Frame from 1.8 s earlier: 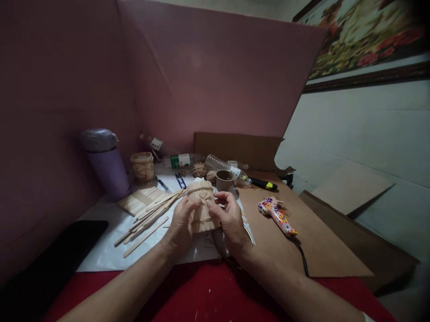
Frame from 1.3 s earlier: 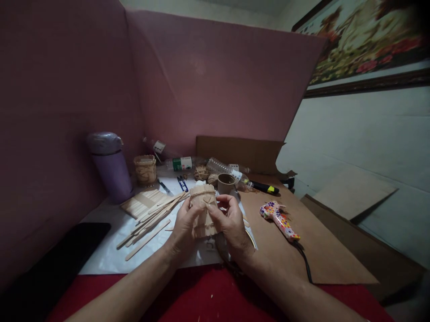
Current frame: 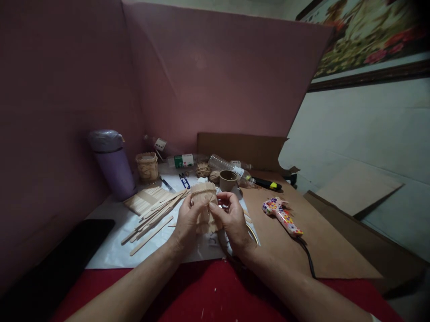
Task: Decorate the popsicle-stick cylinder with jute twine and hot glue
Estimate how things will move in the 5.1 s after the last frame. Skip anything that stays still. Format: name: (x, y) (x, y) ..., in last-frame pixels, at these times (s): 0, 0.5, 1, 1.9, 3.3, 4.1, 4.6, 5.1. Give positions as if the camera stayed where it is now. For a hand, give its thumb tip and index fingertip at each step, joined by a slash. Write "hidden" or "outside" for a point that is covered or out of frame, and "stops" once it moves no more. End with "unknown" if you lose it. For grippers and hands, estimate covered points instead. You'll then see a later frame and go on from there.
popsicle-stick cylinder with twine bands: (206, 208) (206, 209) (205, 208) (193, 200) (211, 196) (204, 196) (207, 198) (206, 202)
left hand: (208, 197)/(207, 192) (208, 197)/(207, 192) (206, 197)/(208, 191) (194, 189)/(191, 187) (202, 196)/(195, 181) (204, 197)/(198, 183) (209, 196)/(200, 182) (213, 200)/(200, 181)
right hand: (211, 203)/(216, 197) (211, 201)/(217, 196) (211, 201)/(217, 196) (214, 202)/(218, 196) (209, 202)/(216, 186) (204, 206)/(215, 187) (201, 212)/(213, 190) (202, 216)/(213, 187)

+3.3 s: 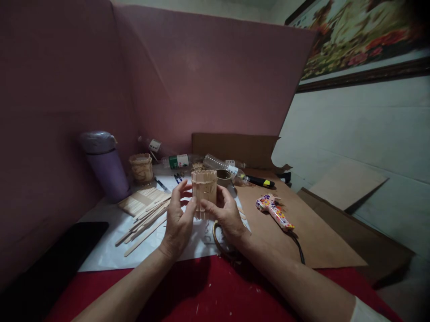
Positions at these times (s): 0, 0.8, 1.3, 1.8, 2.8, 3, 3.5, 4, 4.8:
popsicle-stick cylinder with twine bands: (204, 194) (197, 194) (201, 197) (200, 200) (201, 202) (203, 202) (208, 201) (204, 201) (205, 200)
left hand: (195, 195)/(188, 181) (197, 196)/(191, 182) (202, 195)/(194, 181) (206, 198)/(194, 180) (202, 195)/(194, 180) (199, 192)/(197, 181) (170, 186)/(166, 185) (206, 196)/(202, 184) (200, 194)/(200, 184)
right hand: (202, 200)/(209, 185) (198, 204)/(208, 186) (195, 211)/(207, 189) (196, 215)/(207, 186) (193, 213)/(206, 187) (194, 211)/(204, 191) (200, 202)/(210, 189) (196, 211)/(209, 187) (195, 210)/(207, 188)

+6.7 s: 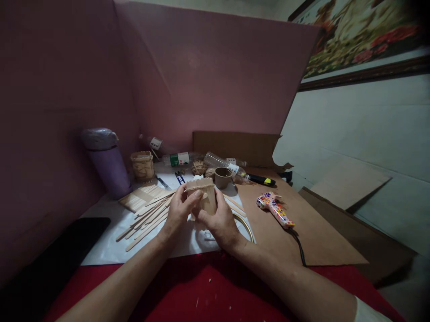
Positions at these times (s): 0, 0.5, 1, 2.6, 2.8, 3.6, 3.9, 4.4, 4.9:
right hand: (195, 211)/(204, 189) (195, 209)/(206, 188) (193, 208)/(206, 187) (197, 208)/(209, 182) (197, 208)/(208, 182) (197, 207)/(206, 184) (197, 206)/(206, 184) (197, 206)/(205, 186) (206, 194)/(201, 187)

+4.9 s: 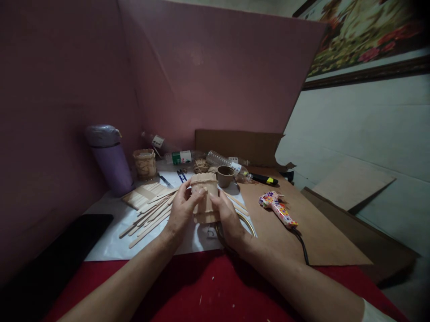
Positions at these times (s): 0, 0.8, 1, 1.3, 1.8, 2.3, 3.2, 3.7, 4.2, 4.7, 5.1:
popsicle-stick cylinder with twine bands: (205, 199) (209, 199) (209, 200) (208, 200) (207, 200) (208, 199) (205, 197) (204, 198) (203, 202) (188, 188) (197, 193)
left hand: (205, 188)/(200, 179) (207, 190)/(204, 178) (208, 191)/(202, 177) (206, 191)/(201, 178) (207, 190)/(201, 177) (210, 192)/(204, 178) (206, 190)/(204, 181) (203, 192)/(204, 182) (203, 189)/(204, 185) (190, 182)/(187, 179) (199, 186)/(196, 180)
right hand: (210, 192)/(204, 185) (212, 186)/(207, 185) (212, 186)/(208, 187) (220, 184)/(205, 184) (211, 186)/(204, 186) (212, 186)/(206, 187) (219, 187)/(220, 190) (218, 188)/(213, 188) (213, 192)/(211, 192) (218, 189)/(216, 190) (216, 191)/(211, 192)

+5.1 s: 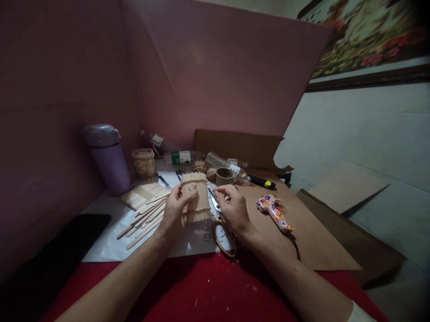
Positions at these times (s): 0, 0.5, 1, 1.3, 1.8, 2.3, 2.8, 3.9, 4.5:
popsicle-stick cylinder with twine bands: (196, 197) (202, 204) (201, 209) (202, 210) (198, 203) (199, 204) (200, 206) stops
left hand: (198, 190)/(194, 183) (201, 189)/(205, 185) (204, 194)/(204, 188) (206, 195)/(206, 189) (198, 189)/(200, 186) (199, 191)/(200, 186) (202, 192)/(201, 186) (201, 190)/(204, 188) (203, 192)/(206, 190)
right hand: (214, 194)/(209, 195) (211, 195)/(205, 194) (211, 198)/(209, 204) (213, 199)/(212, 205) (213, 197)/(211, 200) (209, 200)/(208, 204) (208, 200)/(205, 201) (217, 197)/(212, 196) (216, 199)/(214, 203)

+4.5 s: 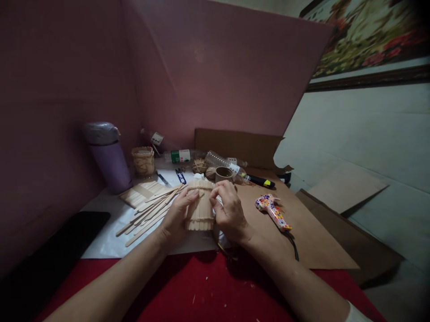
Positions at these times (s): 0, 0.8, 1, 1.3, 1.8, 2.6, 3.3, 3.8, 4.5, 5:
right hand: (215, 197)/(212, 201) (207, 200)/(206, 206) (208, 201)/(207, 208) (207, 199)/(203, 201) (207, 199)/(205, 205) (208, 200)/(206, 205) (209, 198)/(204, 199) (212, 198)/(210, 204) (213, 198)/(208, 204) (213, 205)/(210, 208)

